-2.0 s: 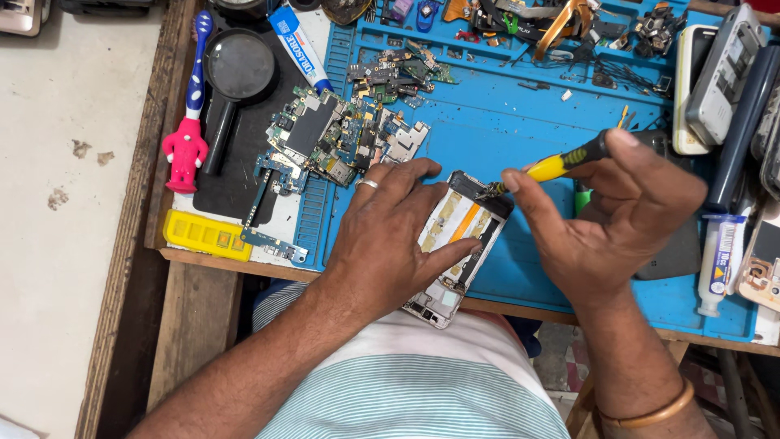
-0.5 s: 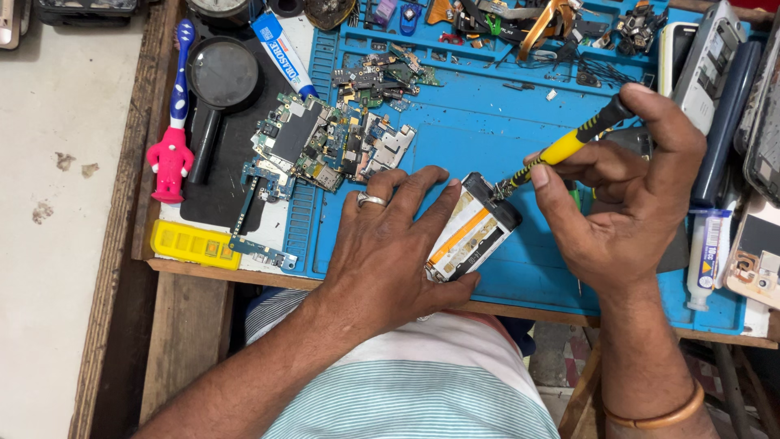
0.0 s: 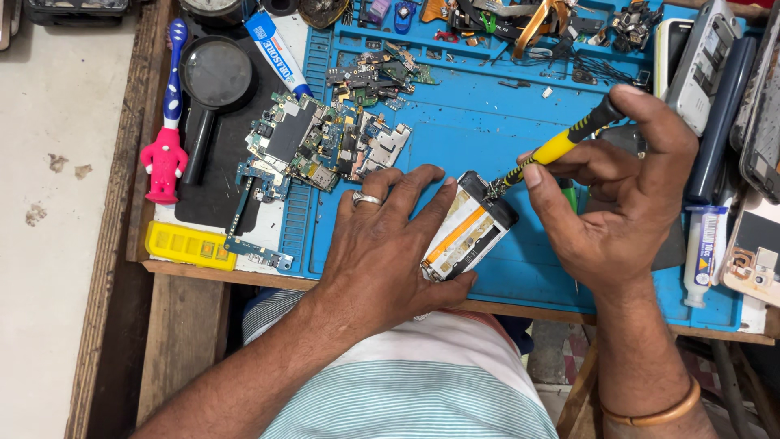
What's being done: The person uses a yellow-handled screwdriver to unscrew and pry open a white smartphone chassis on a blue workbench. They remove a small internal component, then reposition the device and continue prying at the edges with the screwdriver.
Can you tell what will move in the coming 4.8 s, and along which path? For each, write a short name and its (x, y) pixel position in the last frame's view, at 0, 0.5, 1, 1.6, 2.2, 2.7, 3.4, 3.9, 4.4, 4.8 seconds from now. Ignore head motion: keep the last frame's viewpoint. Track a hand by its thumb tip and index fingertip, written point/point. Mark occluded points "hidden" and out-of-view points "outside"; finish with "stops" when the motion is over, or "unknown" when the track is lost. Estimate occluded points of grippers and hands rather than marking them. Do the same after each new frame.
yellow and black screwdriver: (553, 149) (553, 150) (549, 154) (542, 180) (536, 194) (550, 173) (550, 167) (601, 144) (574, 151) (566, 157)
left hand: (465, 292)/(446, 191) (465, 292)/(446, 191) (465, 290)/(447, 190) (472, 298)/(446, 192) (429, 276)/(439, 251) (431, 286)/(431, 263) (476, 292)/(454, 156) (465, 294)/(463, 163) stops
right hand: (540, 166)/(629, 106) (538, 167)/(625, 109) (531, 171)/(615, 121) (512, 188)/(606, 162) (511, 204)/(590, 169) (525, 190)/(615, 149) (527, 183)/(617, 132) (571, 159)/(679, 118) (549, 165)/(647, 124) (538, 168)/(637, 127)

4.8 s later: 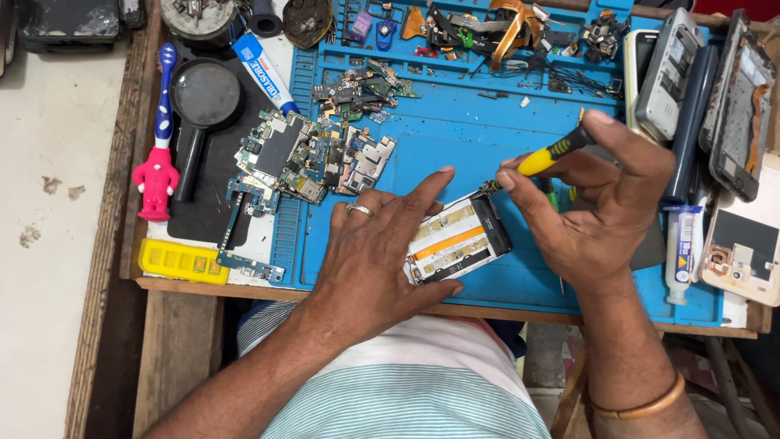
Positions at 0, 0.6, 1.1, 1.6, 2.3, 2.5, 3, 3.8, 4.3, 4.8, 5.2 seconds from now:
white smartphone chassis: (436, 246) (438, 244) (438, 243) (439, 243) (442, 239) (445, 224) (419, 216) (419, 244) (406, 293) (405, 295) (422, 307)
yellow and black screwdriver: (536, 161) (538, 148) (527, 158) (516, 163) (591, 108) (515, 151) (485, 163) (475, 174) stops
green and black screwdriver: (552, 204) (552, 204) (552, 204) (552, 204) (552, 204) (552, 204) (552, 204) (552, 204) (552, 204) (588, 188) (509, 195)
left hand: (453, 297)/(442, 173) (454, 295)/(442, 170) (454, 295)/(440, 170) (452, 294)/(439, 169) (453, 281)/(442, 168) (461, 273)/(410, 139) (462, 254)/(407, 153) (461, 307)/(395, 182) (431, 295)/(393, 278) (442, 296)/(448, 240) (466, 314)/(479, 271)
right hand: (513, 173)/(596, 129) (516, 165)/(587, 106) (505, 175)/(581, 127) (487, 182)/(562, 121) (590, 137)/(694, 44) (526, 181)/(515, 141) (482, 223)/(510, 178) (560, 226)/(579, 191) (547, 247)/(572, 230) (587, 227)/(601, 185) (560, 208)/(581, 185)

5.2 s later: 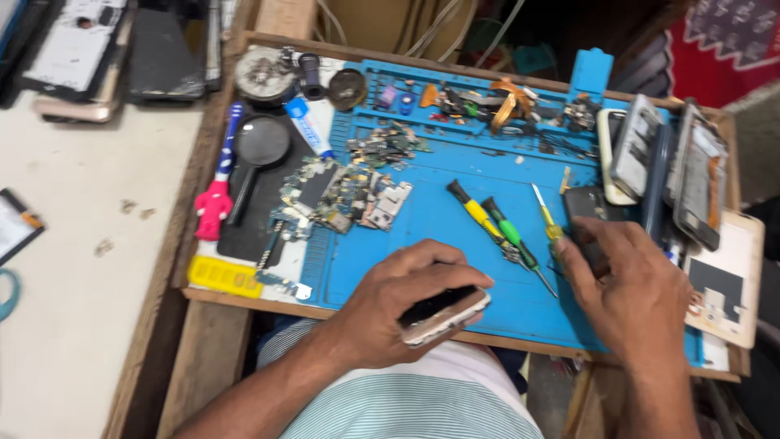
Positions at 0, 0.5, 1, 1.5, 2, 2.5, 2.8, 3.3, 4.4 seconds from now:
white smartphone chassis: (440, 312) (438, 316) (424, 320) (427, 330) (432, 335) (439, 343) (442, 358) (443, 355) (445, 325)
translucent yellow flat screwdriver: (551, 227) (603, 233) (534, 346) (542, 344) (552, 337) (546, 343) (529, 362) (500, 361) (511, 335)
left hand: (476, 320)/(485, 283) (459, 328)/(448, 288) (451, 369)/(428, 286) (443, 388)/(457, 301) (443, 395)/(465, 311) (453, 406)/(473, 330) (446, 409)/(459, 338) (432, 403)/(476, 328) (455, 369)/(473, 290)
right hand: (554, 248)/(572, 230) (616, 257)/(617, 238) (542, 359)/(529, 323) (551, 370)/(509, 333) (550, 364)/(507, 325) (557, 415)/(518, 345) (556, 397)/(515, 361) (530, 382)/(508, 353) (532, 379)/(510, 330)

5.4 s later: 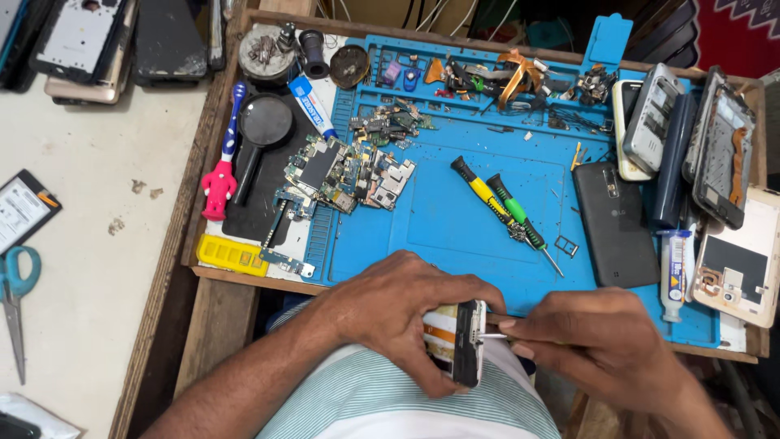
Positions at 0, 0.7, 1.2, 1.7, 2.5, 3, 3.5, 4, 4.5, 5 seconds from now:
white smartphone chassis: (448, 339) (459, 323) (434, 341) (412, 330) (419, 337) (424, 332) (431, 327) (437, 321) (471, 257) (472, 249)
translucent yellow flat screwdriver: (518, 338) (523, 320) (525, 326) (516, 319) hidden hidden hidden hidden (584, 290) (557, 271)
left hand: (455, 390)/(498, 322) (464, 372)/(489, 291) (446, 404)/(495, 331) (422, 387)/(489, 316) (428, 393)/(493, 337) unknown
right hand: (523, 348)/(512, 320) (540, 347)/(513, 311) (535, 342)/(524, 320) (564, 360)/(520, 318) (551, 379)/(526, 353) unknown

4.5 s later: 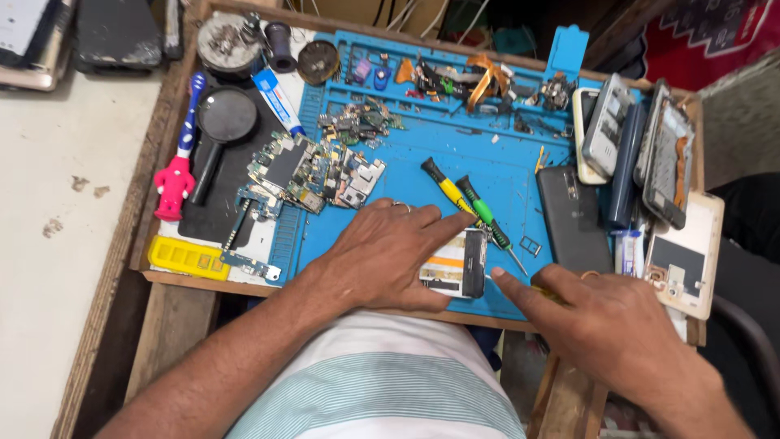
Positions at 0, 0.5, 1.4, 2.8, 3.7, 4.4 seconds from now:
white smartphone chassis: (439, 262) (439, 254) (445, 265) (424, 264) (405, 259) (419, 271)
translucent yellow flat screwdriver: (542, 293) (519, 275) (498, 285) (498, 294) (514, 270) (522, 275)
left hand: (436, 302)/(468, 218) (446, 301)/(471, 215) (434, 308)/(462, 226) (421, 316)/(474, 232) (396, 318)/(458, 246) (409, 323)/(462, 245)
right hand: (544, 322)/(500, 271) (539, 311)/(509, 269) (517, 308)/(499, 284) (509, 320)/(483, 284) (519, 301)/(502, 265) (541, 304)/(493, 257)

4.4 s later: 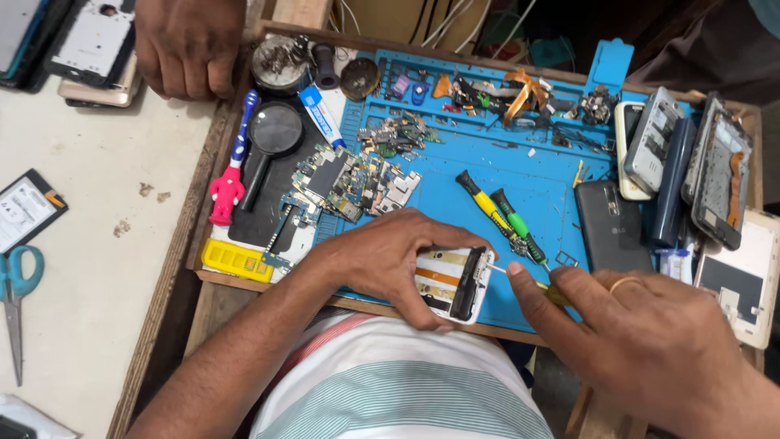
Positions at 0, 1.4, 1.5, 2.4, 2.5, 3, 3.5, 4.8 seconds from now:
white smartphone chassis: (444, 282) (455, 284) (462, 269) (488, 232) (489, 232) (492, 238) (492, 243) (450, 264)
translucent yellow flat screwdriver: (548, 290) (518, 276) (520, 260) hidden hidden hidden hidden hidden
left hand: (432, 333)/(487, 258) (436, 321)/(467, 253) (453, 314)/(471, 226) (442, 267)/(463, 216) (445, 268)/(467, 216) (445, 267)/(471, 227) (462, 259)/(487, 231) (458, 278)/(465, 231)
right hand: (569, 321)/(518, 271) (567, 312)/(531, 273) (559, 290)/(526, 249) (497, 246)/(517, 227) (494, 252)/(515, 230) (499, 254)/(516, 248) (506, 263)/(522, 262) (494, 271)/(528, 257)

